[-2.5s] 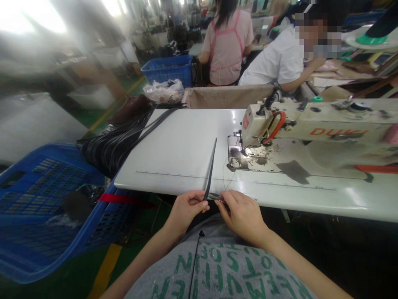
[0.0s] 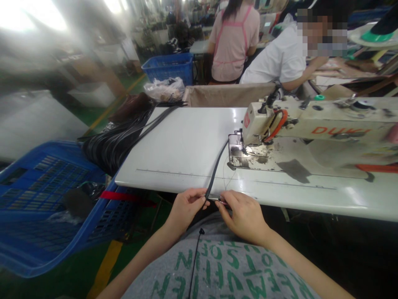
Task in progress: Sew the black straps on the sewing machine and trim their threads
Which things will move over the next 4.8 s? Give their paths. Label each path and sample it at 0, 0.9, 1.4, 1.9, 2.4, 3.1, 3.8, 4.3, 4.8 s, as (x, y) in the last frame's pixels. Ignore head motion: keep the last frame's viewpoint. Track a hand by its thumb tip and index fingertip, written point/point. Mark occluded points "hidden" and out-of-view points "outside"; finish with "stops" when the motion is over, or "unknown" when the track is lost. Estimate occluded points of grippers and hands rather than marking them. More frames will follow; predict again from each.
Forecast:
black strap: (211, 181) (212, 181) (215, 181) (212, 181) (216, 186) (220, 189) (240, 189) (245, 194) (206, 185)
metal thread snips: (216, 198) (216, 198) (222, 193) (232, 190) (221, 199) (225, 198) (228, 192) (224, 199) (280, 185)
left hand: (208, 198)/(209, 191) (210, 198)/(209, 191) (210, 199)/(210, 192) (206, 198)/(209, 191) (205, 201)/(212, 196) (203, 199)/(209, 197) (202, 199)/(207, 201) (207, 206)/(211, 207) (186, 191)/(190, 190)
right hand: (219, 201)/(223, 203) (218, 200)/(221, 203) (221, 195)/(225, 203) (223, 188)/(222, 196) (214, 203)/(213, 207) (218, 203)/(217, 207) (218, 202)/(218, 206) (218, 205)/(223, 210) (259, 192)/(261, 199)

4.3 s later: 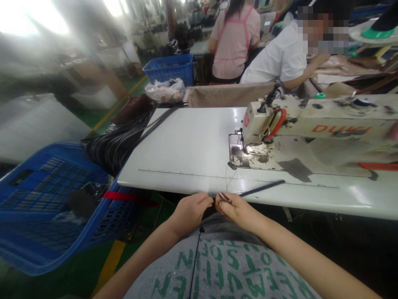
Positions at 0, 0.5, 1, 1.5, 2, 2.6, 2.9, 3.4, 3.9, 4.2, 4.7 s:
black strap: (246, 194) (206, 184) (207, 190) (194, 182) (200, 180) (202, 180) (202, 180) (202, 180) (203, 181) (207, 181) (212, 183)
metal thread snips: (225, 199) (280, 183) (227, 196) (211, 192) (205, 192) (208, 195) (208, 195) (208, 195) (219, 191) (213, 198) (216, 196)
left hand: (208, 205)/(212, 207) (187, 191)/(191, 190) (195, 195)/(197, 207) (183, 198)/(183, 191) (193, 198)/(196, 195) (198, 198)/(201, 196) (198, 198)/(202, 196) (200, 199)/(204, 198) (201, 199)/(205, 192) (204, 203)/(209, 201) (200, 201)/(205, 201)
right hand: (219, 205)/(223, 209) (259, 191)/(262, 198) (213, 202)/(209, 185) (204, 193)/(197, 183) (208, 197)/(206, 196) (209, 198)/(210, 196) (209, 198)/(210, 196) (209, 197)/(209, 199) (210, 193)/(218, 197) (214, 198)/(207, 197) (209, 199)/(210, 204)

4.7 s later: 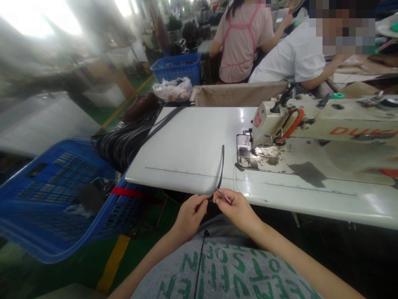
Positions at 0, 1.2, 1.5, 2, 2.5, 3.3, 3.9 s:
black strap: (220, 184) (212, 183) (204, 181) (209, 179) (213, 185) (209, 183) (211, 182)
metal thread snips: (224, 197) (214, 197) (219, 187) (217, 192) (226, 185) (216, 195) (218, 194)
left hand: (207, 201)/(212, 201) (199, 195)/(201, 201) (204, 193)/(208, 188) (208, 196)/(212, 194) (212, 197)/(216, 197) (212, 201)/(209, 192) (212, 201)/(209, 192)
right hand: (216, 200)/(217, 205) (212, 195)/(211, 199) (221, 189)/(222, 195) (218, 195)/(221, 201) (227, 188)/(227, 195) (221, 197)/(226, 202) (222, 197)/(226, 201)

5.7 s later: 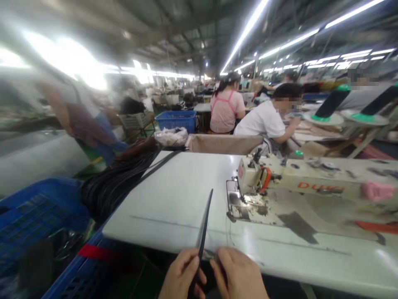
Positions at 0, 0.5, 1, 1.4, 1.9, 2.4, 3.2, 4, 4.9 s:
black strap: (203, 241) (203, 238) (203, 236) (203, 234) (203, 236) (202, 238) (207, 238) (206, 238) (211, 233)
metal thread snips: (213, 257) (211, 256) (210, 256) (215, 251) (211, 253) (211, 253) (225, 244) (217, 256) (222, 266)

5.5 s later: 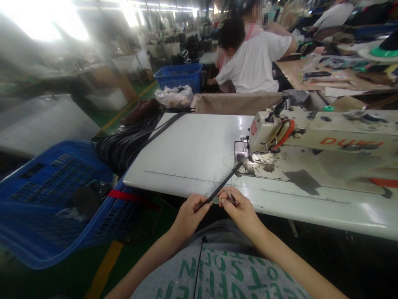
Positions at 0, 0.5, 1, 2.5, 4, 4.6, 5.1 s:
metal thread snips: (232, 199) (223, 210) (215, 200) (219, 196) (231, 200) (222, 207) (232, 196)
left hand: (209, 204)/(210, 205) (211, 203)/(211, 203) (210, 202)/(209, 203) (203, 200)/(203, 198) (208, 204)/(210, 206) (209, 208)/(211, 206) (201, 202)/(205, 204)
right hand: (222, 200)/(222, 206) (219, 212)/(222, 219) (219, 202)/(215, 200) (219, 200)/(220, 204) (221, 199)/(221, 202) (216, 207)/(216, 213) (223, 202)/(223, 205)

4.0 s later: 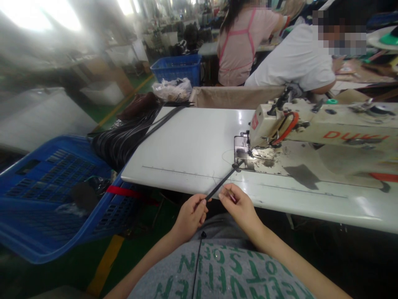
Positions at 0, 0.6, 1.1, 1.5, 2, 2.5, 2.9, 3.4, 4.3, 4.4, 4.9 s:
black strap: (215, 189) (217, 190) (215, 187) (213, 187) (214, 182) (219, 186) (212, 183) (210, 187) stops
metal thread snips: (231, 195) (221, 202) (231, 191) (222, 194) (213, 194) (225, 192) (216, 195) (220, 193) (215, 195) stops
right hand: (220, 195)/(221, 197) (215, 202)/(215, 208) (222, 197)/(223, 200) (217, 194)/(217, 198) (214, 197)/(218, 204) (217, 190)/(217, 196) (218, 195)/(221, 204) (220, 192)/(223, 201) (219, 198)/(223, 204) stops

